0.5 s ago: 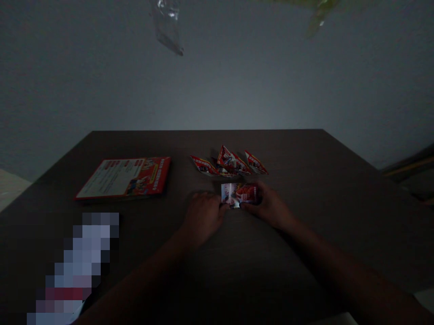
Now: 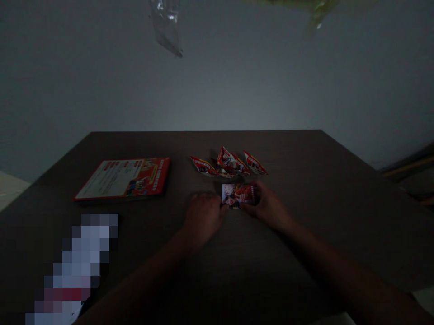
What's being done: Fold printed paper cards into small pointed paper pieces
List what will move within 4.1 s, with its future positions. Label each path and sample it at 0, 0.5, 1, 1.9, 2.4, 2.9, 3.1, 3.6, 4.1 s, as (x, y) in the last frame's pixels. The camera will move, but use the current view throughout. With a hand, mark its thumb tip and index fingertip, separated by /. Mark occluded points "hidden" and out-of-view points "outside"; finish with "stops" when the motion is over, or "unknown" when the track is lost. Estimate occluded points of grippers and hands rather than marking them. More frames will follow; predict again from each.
right hand: (242, 205)/(245, 190) (232, 206)/(243, 186) (237, 206)/(245, 183) (243, 206)/(247, 183) (244, 204)/(247, 180) (243, 202)/(245, 181) stops

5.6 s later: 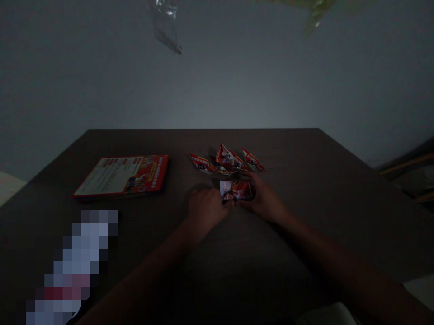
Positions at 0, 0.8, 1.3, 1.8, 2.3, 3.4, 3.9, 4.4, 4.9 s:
blue printed paper card: (235, 191) (234, 192) (234, 191) (236, 190) (238, 192) (237, 204) (234, 202) (236, 196) (238, 193)
left hand: (231, 201)/(217, 202) (230, 202)/(217, 204) (216, 205)/(211, 210) (225, 200)/(219, 197) (224, 203)/(221, 204) (226, 200)/(228, 201) (219, 199)/(224, 199) (217, 207)/(223, 203) (219, 206)/(224, 203)
right hand: (238, 203)/(241, 173) (251, 202)/(250, 176) (251, 201)/(250, 177) (251, 201)/(250, 177) (257, 197)/(254, 175) (247, 214)/(237, 209) (237, 219)/(229, 210) (238, 213)/(231, 209) (238, 212)/(231, 208)

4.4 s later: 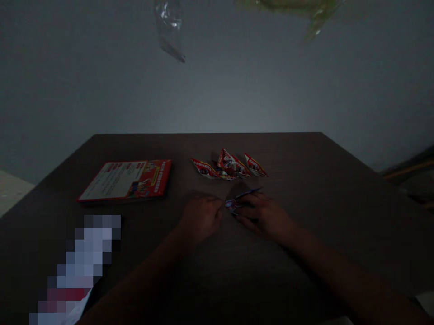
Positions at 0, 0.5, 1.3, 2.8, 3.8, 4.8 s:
blue printed paper card: (238, 201) (240, 198) (242, 198) (243, 196) stops
left hand: (219, 212)/(225, 208) (221, 211)/(226, 208) (228, 213)/(232, 208) (238, 220)/(231, 205) stops
right hand: (240, 219)/(234, 214) (240, 217)/(233, 213) (244, 203)/(246, 211) (247, 201)/(250, 207) stops

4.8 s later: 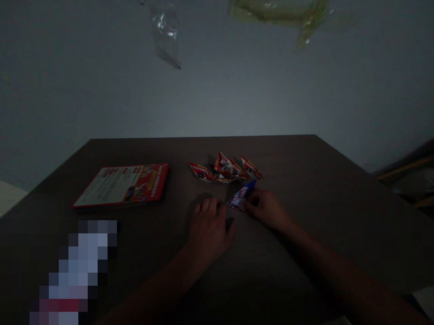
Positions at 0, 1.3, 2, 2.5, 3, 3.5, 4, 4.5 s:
right hand: (245, 202)/(249, 208) (245, 202)/(249, 207) (245, 202)/(250, 207) (245, 202)/(249, 207) (244, 201)/(248, 203) (236, 213)/(232, 209) (234, 215)/(232, 211) (238, 217)/(238, 214)

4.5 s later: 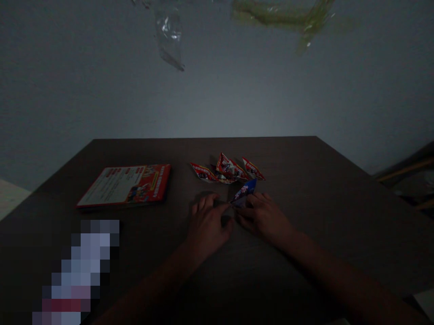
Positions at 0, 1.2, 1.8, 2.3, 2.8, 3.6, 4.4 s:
blue printed paper card: (243, 192) (247, 208) (245, 221) (242, 232) (236, 231) (234, 229) (238, 227)
left hand: (229, 219)/(230, 205) (228, 216)/(230, 210) (228, 215)/(229, 210) (231, 219)/(227, 212) (231, 216)/(230, 211) (227, 218)/(227, 204) (238, 251)/(237, 225)
right hand: (240, 218)/(239, 215) (260, 200)/(257, 190) (246, 205)/(244, 203) (245, 209)/(247, 208) (244, 214)/(242, 212) (236, 228)/(236, 218) (247, 234)/(240, 220)

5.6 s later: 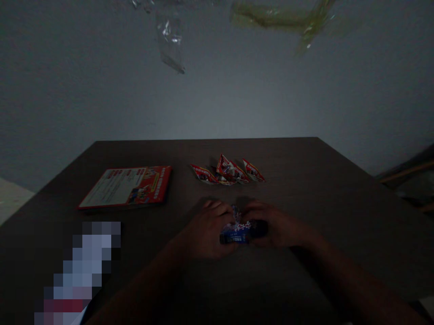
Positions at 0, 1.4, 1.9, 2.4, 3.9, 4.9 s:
blue printed paper card: (239, 227) (239, 226) (238, 224) (239, 224) (242, 219) (239, 218)
left hand: (237, 247)/(240, 227) (239, 241)/(239, 225) (240, 247)/(238, 226) (235, 235)/(237, 229) (232, 229)/(235, 226) (235, 222)/(234, 219)
right hand: (254, 246)/(242, 226) (249, 243)/(242, 230) (254, 250)/(244, 226) (250, 239)/(245, 229) (257, 223)/(252, 225) (239, 222)/(239, 219)

